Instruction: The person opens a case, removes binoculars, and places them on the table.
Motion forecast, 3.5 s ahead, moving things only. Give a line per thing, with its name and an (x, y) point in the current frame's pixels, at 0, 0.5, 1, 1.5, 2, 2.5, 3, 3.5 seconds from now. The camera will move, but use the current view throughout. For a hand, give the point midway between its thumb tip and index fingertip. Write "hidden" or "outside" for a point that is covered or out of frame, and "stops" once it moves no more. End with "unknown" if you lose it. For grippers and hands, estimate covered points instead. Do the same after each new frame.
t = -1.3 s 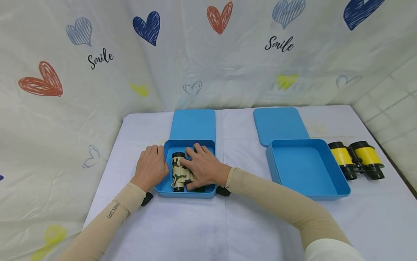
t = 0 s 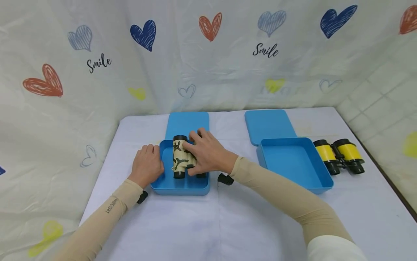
camouflage binoculars: (189, 157) (199, 152) (211, 153) (221, 154) (225, 157) (227, 161) (229, 164) (230, 166)
right hand: (192, 160) (203, 156) (215, 156) (226, 159) (230, 162) (231, 165) (233, 168) (233, 169)

